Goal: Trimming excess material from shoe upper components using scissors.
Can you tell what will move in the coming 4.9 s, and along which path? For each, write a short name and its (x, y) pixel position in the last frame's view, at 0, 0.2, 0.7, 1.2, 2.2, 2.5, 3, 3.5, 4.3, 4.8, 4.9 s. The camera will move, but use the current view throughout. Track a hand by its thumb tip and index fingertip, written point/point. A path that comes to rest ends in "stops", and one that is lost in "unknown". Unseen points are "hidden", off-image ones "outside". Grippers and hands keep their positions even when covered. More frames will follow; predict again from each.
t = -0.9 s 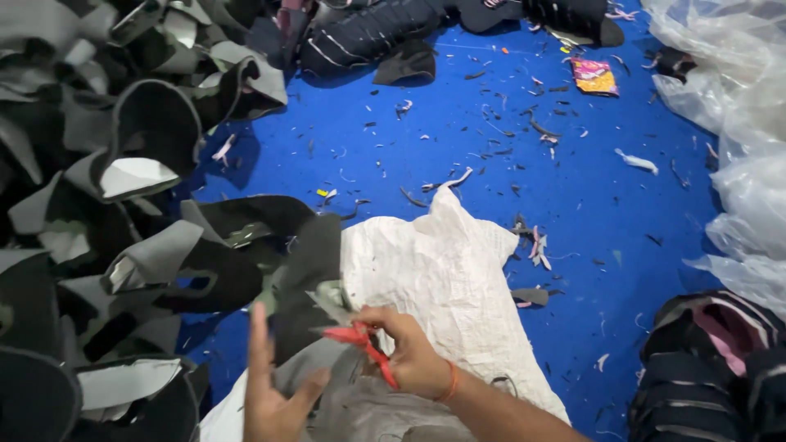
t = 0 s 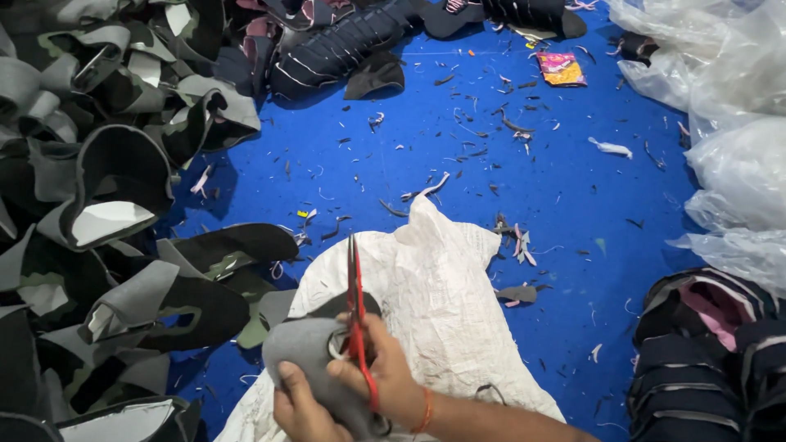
red-handled scissors: (357, 322) (339, 345) (335, 361) (365, 320) (391, 292) (392, 291) (391, 294) (387, 301) (381, 310) (359, 328) (359, 327)
grey and black shoe upper: (317, 359) (284, 378) (282, 386) (281, 361) (311, 343) (307, 345) (306, 349) (302, 357) (302, 363) (288, 367) (288, 368)
left hand: (282, 364)/(297, 347) (247, 374)/(261, 357) (233, 381)/(255, 365) (317, 378)/(283, 353) (344, 396)/(311, 350) (339, 397)/(310, 356) (332, 401)/(307, 355) (336, 399)/(323, 363) (337, 400)/(325, 377) (324, 398)/(307, 374) (322, 400)/(303, 374)
right hand: (331, 369)/(344, 320) (323, 397)/(322, 336) (319, 432)/(315, 387) (333, 376)/(338, 329) (361, 341)/(367, 306) (360, 344)/(363, 309) (364, 346)/(364, 311) (362, 355)/(360, 317) (359, 363)/(355, 325) (346, 378)/(341, 339) (347, 379)/(341, 339)

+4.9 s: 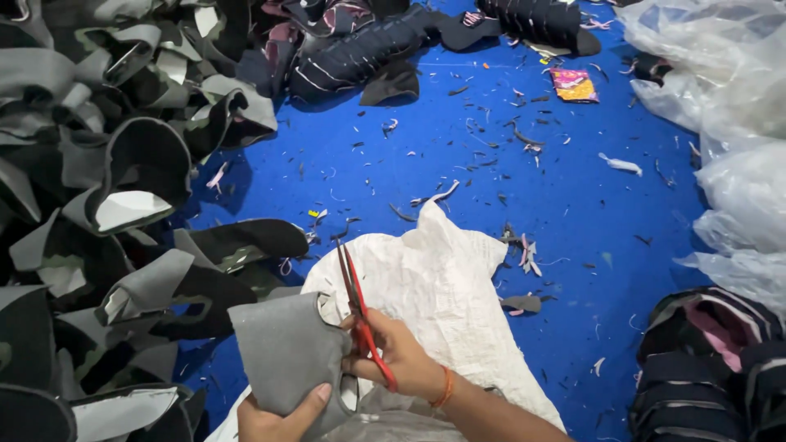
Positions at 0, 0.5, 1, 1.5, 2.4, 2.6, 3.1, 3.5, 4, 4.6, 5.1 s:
red-handled scissors: (361, 320) (362, 318) (360, 317) (367, 319) (333, 412) (337, 424) (324, 412) (317, 412) (319, 411) (324, 395) (332, 377)
grey and black shoe upper: (290, 356) (286, 357) (286, 354) (144, 368) hidden hidden hidden hidden hidden hidden hidden
grey and black shoe upper: hidden hidden hidden hidden (211, 354) (210, 357) (248, 345) (235, 353) (230, 353) (234, 351) (229, 354)
left hand: (321, 390)/(304, 364) (317, 392)/(291, 352) (320, 387)/(299, 360) (233, 378)/(206, 366) (222, 403)/(230, 365) (218, 411)/(234, 382) (261, 396)/(256, 354) (257, 399)/(251, 352) (253, 401)/(248, 353) (265, 402)/(250, 347) (263, 391)/(247, 348)
right hand: (347, 369)/(342, 331) (345, 368)/(343, 332) (348, 362)/(340, 326) (345, 362)/(340, 323) (395, 393)/outside (393, 389)/outside (385, 399)/outside outside outside (362, 434)/(346, 437) (338, 440)/(336, 417)

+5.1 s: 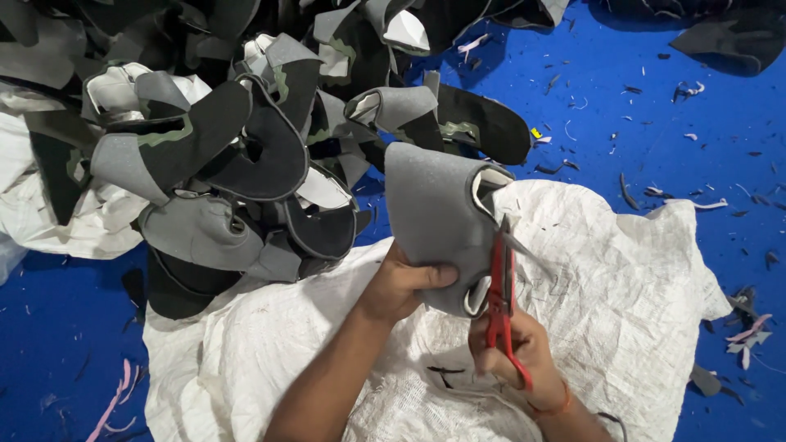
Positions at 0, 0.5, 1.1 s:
red-handled scissors: (501, 307) (508, 304) (504, 265)
left hand: (448, 274)/(454, 229) (452, 275)/(457, 233) (397, 250)/(433, 237)
right hand: (479, 360)/(479, 338) (543, 353)/(495, 358) (489, 285)/(477, 269)

